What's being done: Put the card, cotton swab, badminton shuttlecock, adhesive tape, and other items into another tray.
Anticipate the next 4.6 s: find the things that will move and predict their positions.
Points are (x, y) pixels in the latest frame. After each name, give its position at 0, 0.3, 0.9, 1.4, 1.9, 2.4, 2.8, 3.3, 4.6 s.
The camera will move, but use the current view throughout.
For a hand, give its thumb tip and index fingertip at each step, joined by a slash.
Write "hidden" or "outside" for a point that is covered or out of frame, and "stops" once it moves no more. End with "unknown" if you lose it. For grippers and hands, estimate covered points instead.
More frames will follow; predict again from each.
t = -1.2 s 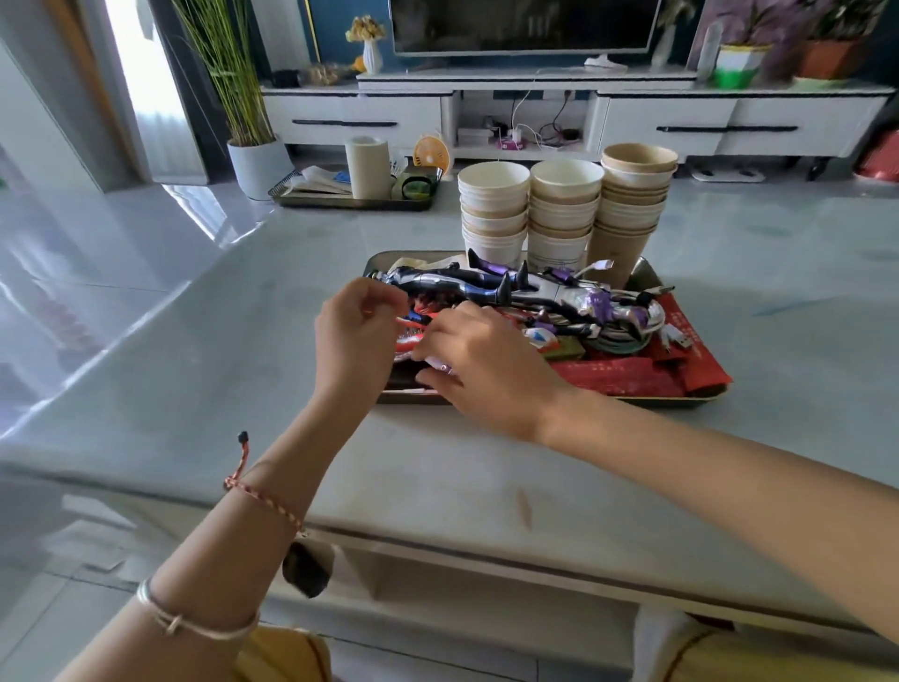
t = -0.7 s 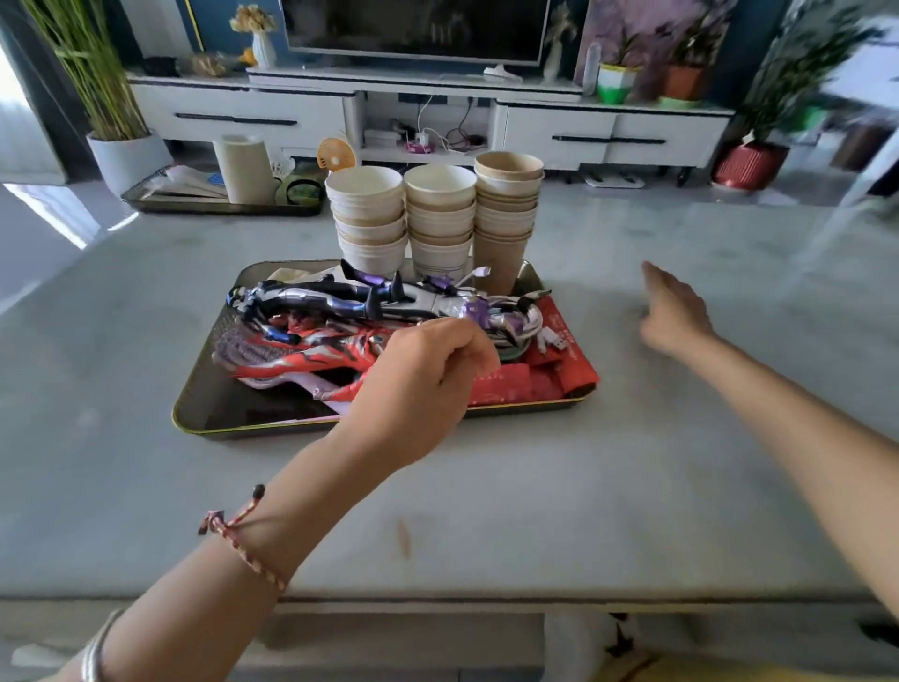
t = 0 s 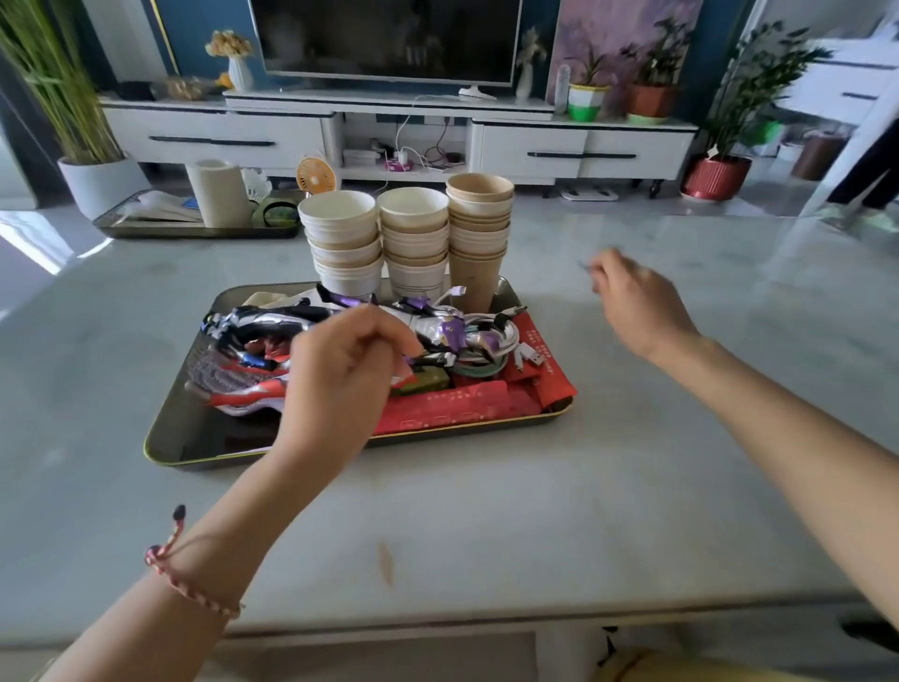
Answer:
dark gold-rimmed tray loaded with cups and toys: (368, 373) (368, 373) (368, 373) (342, 383) (231, 352) (163, 319) (148, 291) (130, 284) (111, 285)
thin blue cotton swab: (587, 267) (417, 279) outside stops
left hand: (377, 354)/(422, 353) (176, 323)/(204, 288) (181, 379)/(141, 362) (204, 406)/(125, 395) (38, 409)/(40, 371) outside outside outside outside
right hand: (603, 275)/(603, 272) (310, 370)/(266, 362) (555, 292)/(550, 265) (534, 329)/(530, 320) (453, 334)/(456, 314) (367, 309)/(362, 290) (333, 290)/(328, 274) (305, 284)/(301, 269) (294, 282)/(284, 268)

